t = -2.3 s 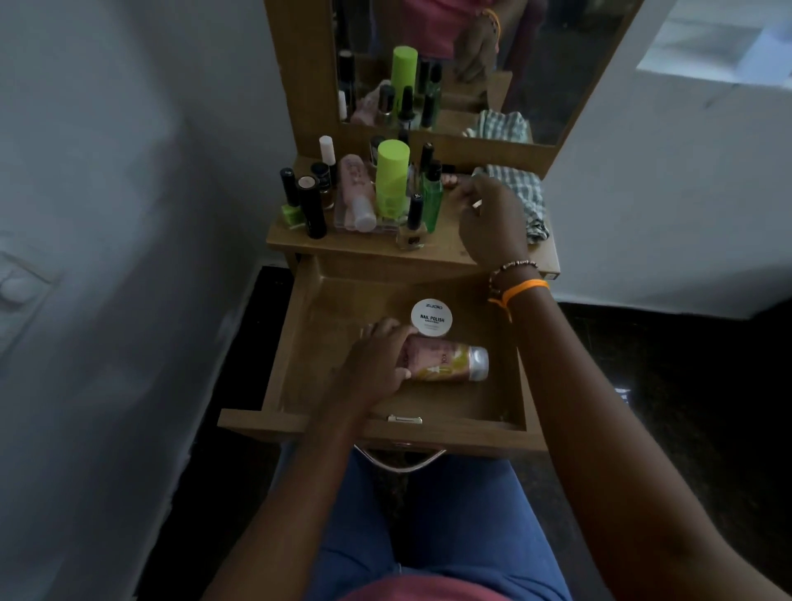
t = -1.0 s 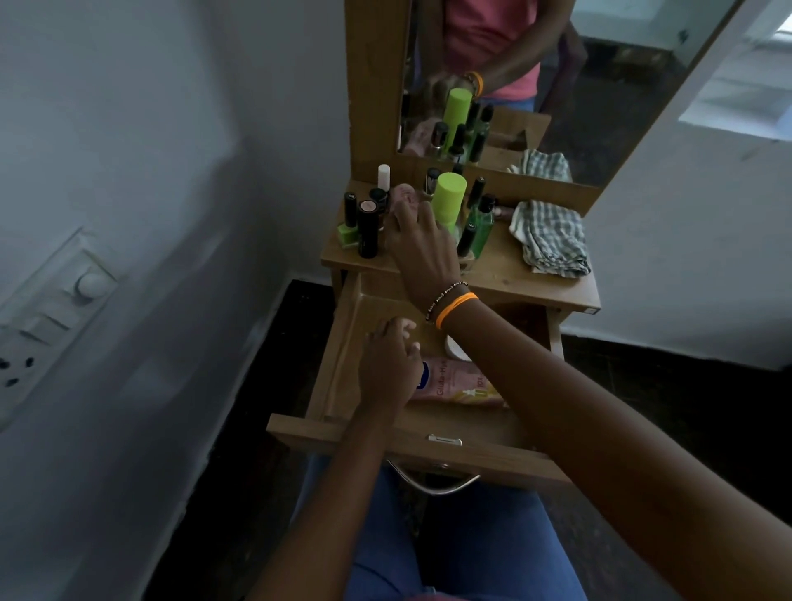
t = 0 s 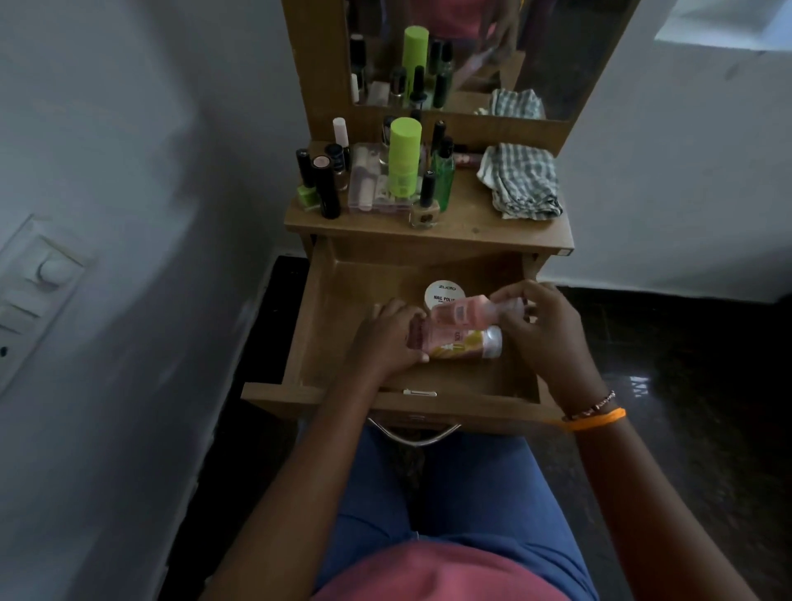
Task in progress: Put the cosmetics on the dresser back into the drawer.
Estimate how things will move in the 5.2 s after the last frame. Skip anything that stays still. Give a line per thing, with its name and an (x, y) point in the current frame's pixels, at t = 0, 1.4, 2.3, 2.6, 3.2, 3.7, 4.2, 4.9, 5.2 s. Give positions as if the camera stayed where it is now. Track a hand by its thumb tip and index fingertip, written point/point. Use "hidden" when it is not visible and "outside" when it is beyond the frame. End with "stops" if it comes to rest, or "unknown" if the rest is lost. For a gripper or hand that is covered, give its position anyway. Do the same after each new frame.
pink Vaseline lotion tube: (450, 343) (448, 349) (468, 322) (491, 334) (493, 315) stops
small pink bottle with pale cap: (473, 312) (482, 314) (511, 274) (526, 269) (502, 288) (430, 326) stops
left hand: (426, 355)/(423, 316) (423, 364)/(426, 327) (444, 317)/(446, 285) (464, 350)/(474, 302) (436, 333)/(454, 312) (401, 336)/(405, 309) (396, 344)/(403, 320) (393, 315)/(393, 299) (395, 315)/(396, 301)
right hand: (497, 307)/(493, 299) (519, 296)/(514, 298) (546, 279)/(549, 275) (552, 283)/(561, 282) (530, 304)/(534, 294) (453, 323)/(448, 305) (459, 335)/(449, 315) (465, 321)/(456, 306) (457, 323)/(455, 309)

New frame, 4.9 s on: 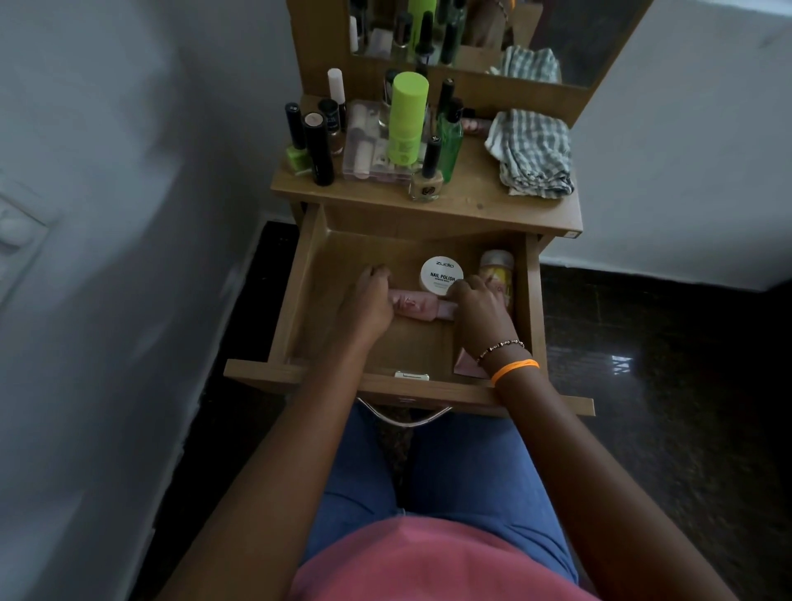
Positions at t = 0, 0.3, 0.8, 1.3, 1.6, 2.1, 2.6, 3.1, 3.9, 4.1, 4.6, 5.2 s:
tall lime green bottle: (407, 118) (407, 118) (404, 122) (405, 118) (426, 240) (364, 257) (347, 242) (332, 225) stops
clear green bottle with black cap: (449, 142) (449, 142) (449, 142) (449, 142) (449, 142) (449, 142) (449, 142) (449, 142) (453, 130) (456, 132) (502, 149) (374, 242)
left hand: (387, 292)/(387, 274) (390, 292)/(390, 277) (386, 283)/(392, 283) (385, 287)/(389, 280) (386, 289)/(388, 280) (340, 287)/(350, 253) (331, 275)/(326, 230) (337, 280)/(332, 233) (388, 283)/(401, 269) (391, 286)/(400, 273) (390, 291)/(401, 273) (352, 277)/(349, 241)
right hand: (463, 302)/(454, 286) (454, 303)/(452, 288) (405, 77)/(402, 41) (411, 111)/(402, 58) (415, 218)/(423, 185) (359, 260)/(359, 232) (343, 257)/(353, 230) (359, 253)/(355, 245) (433, 117)/(464, 122) (443, 130)/(467, 123) (501, 147)/(525, 134) (375, 250)/(382, 229)

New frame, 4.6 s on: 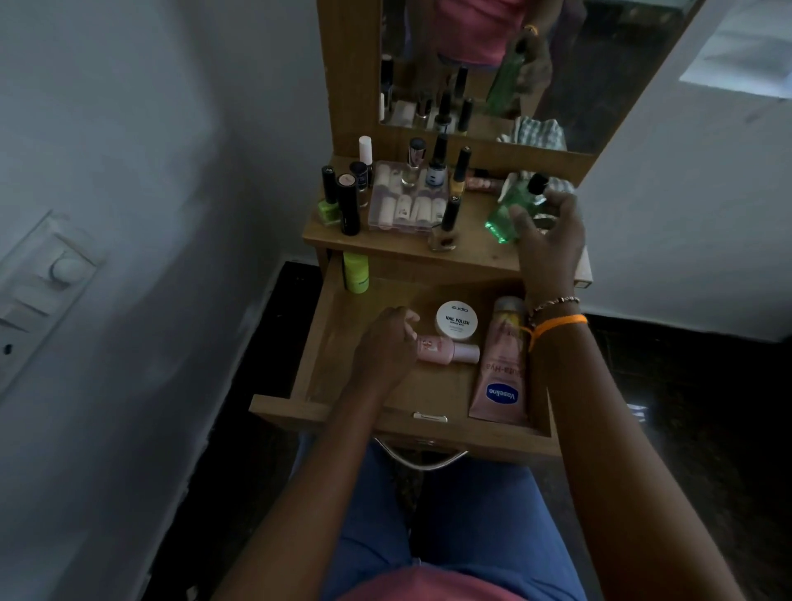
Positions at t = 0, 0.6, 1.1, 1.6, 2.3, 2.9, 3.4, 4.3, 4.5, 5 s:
clear green bottle with black cap: (515, 209) (393, 288) (381, 274) stops
beige nail polish with black cap: (445, 228) (445, 228) (445, 228) (445, 228) (448, 219) (359, 321) (332, 371) (326, 375) stops
amber nail polish with black cap: (459, 175) (459, 175) (459, 175) (459, 175) (464, 177) (407, 323) (359, 379) (353, 385) (351, 386) (343, 384)
left hand: (408, 335)/(418, 318) (372, 321)/(370, 286) (372, 328)/(369, 287) (385, 328)/(397, 313) (449, 216)/(452, 188) (359, 312)/(359, 301) (343, 375)/(338, 369) (334, 375)/(336, 360) (335, 375)/(337, 364) (328, 377)/(331, 357)
right hand: (514, 207)/(535, 196) (394, 295)/(401, 276) (396, 284)/(401, 277) (454, 254)/(463, 242) (476, 177)/(462, 157) (409, 300)/(418, 298) (361, 360)/(365, 361) (355, 391)/(346, 380) (350, 393)/(344, 384) (359, 388)/(338, 378)

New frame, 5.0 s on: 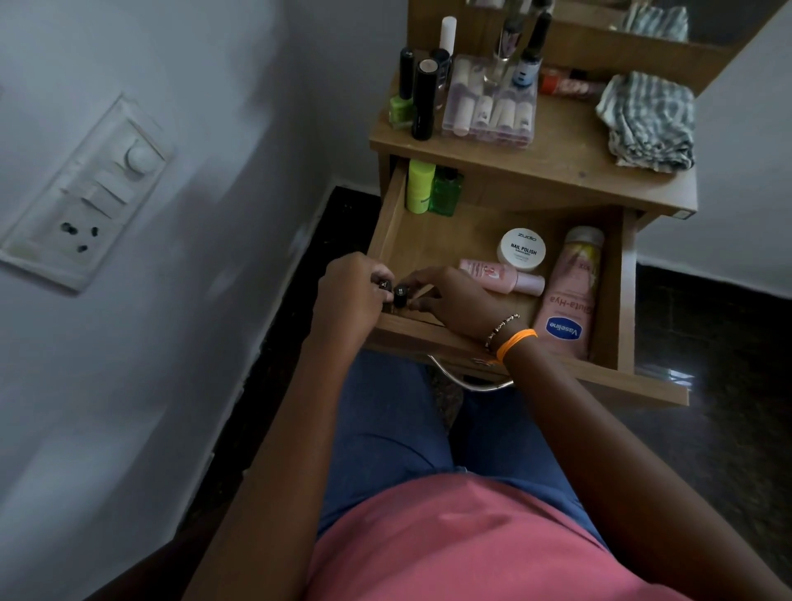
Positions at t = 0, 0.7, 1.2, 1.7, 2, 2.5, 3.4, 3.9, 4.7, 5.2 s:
green nail polish with black cap: (402, 94) (402, 94) (402, 94) (402, 72) (396, 158) (390, 256) stops
black polish bottle with pink top: (423, 99) (423, 99) (423, 99) (427, 106) (437, 173) (412, 267) (408, 273) stops
clear nail polish with black cap: (439, 76) (439, 76) (439, 76) (439, 76) (439, 76) (439, 76) (439, 76) (439, 76) (443, 71) (412, 112)
clear nail polish with shiny cap: (504, 50) (504, 50) (504, 50) (504, 50) (504, 50) (504, 50) (504, 50) (504, 50) (500, 52) (473, 130)
left hand: (388, 288)/(391, 270) (362, 281)/(386, 264) (367, 135)/(381, 92) (398, 79)/(406, 71) (389, 143)/(397, 132) (392, 249)/(391, 242) (393, 260)/(391, 249) (376, 262)/(387, 243) (445, 74)/(449, 43) (415, 108)/(428, 84)
right hand: (417, 304)/(396, 292) (428, 298)/(397, 290) (449, 119)/(441, 93) (424, 112)/(440, 80) (437, 179)/(448, 152) (415, 270)/(415, 247) (413, 279)/(410, 256) (423, 282)/(405, 260) (526, 40)/(507, 15) (478, 141)/(479, 108)

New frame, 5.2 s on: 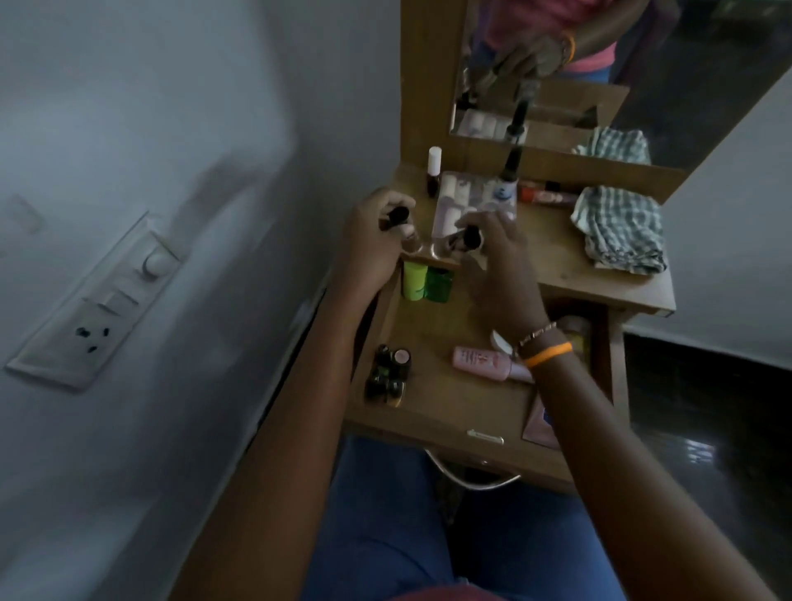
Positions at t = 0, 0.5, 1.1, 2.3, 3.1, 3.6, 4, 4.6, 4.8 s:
clear nail polish with black cap: (402, 229) (389, 328) (393, 331) (390, 340) stops
clear nail polish with shiny cap: (458, 243) (415, 342) (412, 346) stops
dark nail polish with white cap: (433, 171) (433, 171) (433, 171) (433, 171) (443, 181) (408, 267) (400, 300) (394, 320) (393, 323)
blue-labelled polish with tall black cap: (506, 181) (506, 181) (506, 181) (506, 181) (507, 190) (434, 282) (428, 314) (417, 333) (415, 336)
left hand: (405, 227)/(416, 208) (393, 332)/(401, 314) (379, 328)/(400, 311) (373, 323)/(399, 311) (431, 177)/(445, 176) (407, 267)/(418, 250) (395, 302)/(410, 292) (394, 320)/(402, 293) (390, 323)/(402, 300)
right hand: (462, 254)/(462, 228) (413, 355)/(411, 334) (418, 356)/(409, 335) (448, 328)/(427, 307) (532, 200)/(511, 194) (438, 284)/(435, 262) (435, 319)/(425, 301) (427, 335)/(414, 318) (425, 338)/(411, 322)

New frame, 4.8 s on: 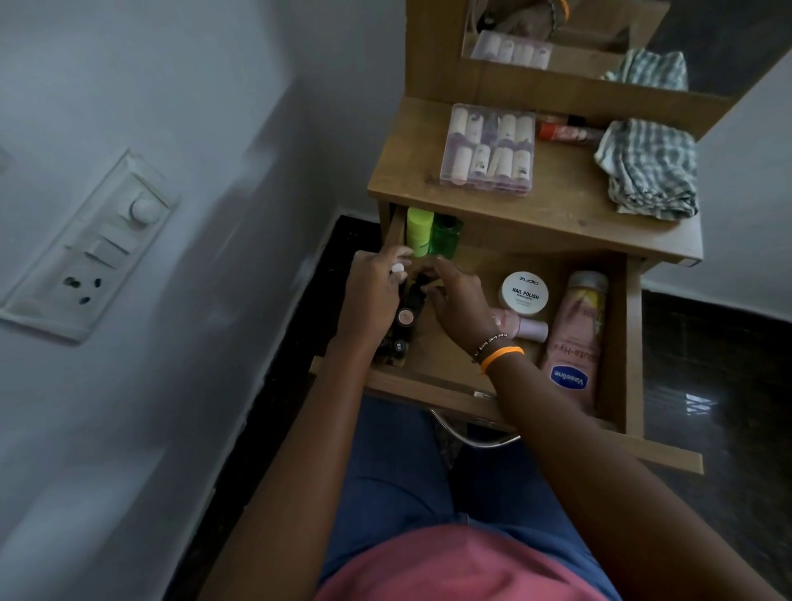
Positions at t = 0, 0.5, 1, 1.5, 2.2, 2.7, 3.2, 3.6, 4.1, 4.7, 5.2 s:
clear plastic box of false nails: (488, 149) (488, 149) (488, 149) (488, 149) (481, 169) (502, 198) (528, 328) (514, 342) (500, 345) (493, 343) (491, 343)
left hand: (395, 273)/(407, 249) (391, 274)/(407, 267) (390, 271)/(405, 263) (418, 204)/(431, 197) (449, 176)/(446, 176) (467, 206)/(480, 212) (491, 316)/(478, 292) (482, 326)/(488, 344) (483, 341)/(474, 328) (479, 355)/(460, 321) (473, 363)/(457, 325)
right hand: (432, 289)/(416, 272) (426, 294)/(413, 276) (434, 291)/(416, 278) (545, 213)/(531, 189) (539, 192)/(523, 196) (548, 201)/(549, 199) (553, 319)/(536, 311) (535, 339)/(519, 333) (522, 356)/(512, 322) (521, 361)/(520, 315) (518, 362)/(522, 320)

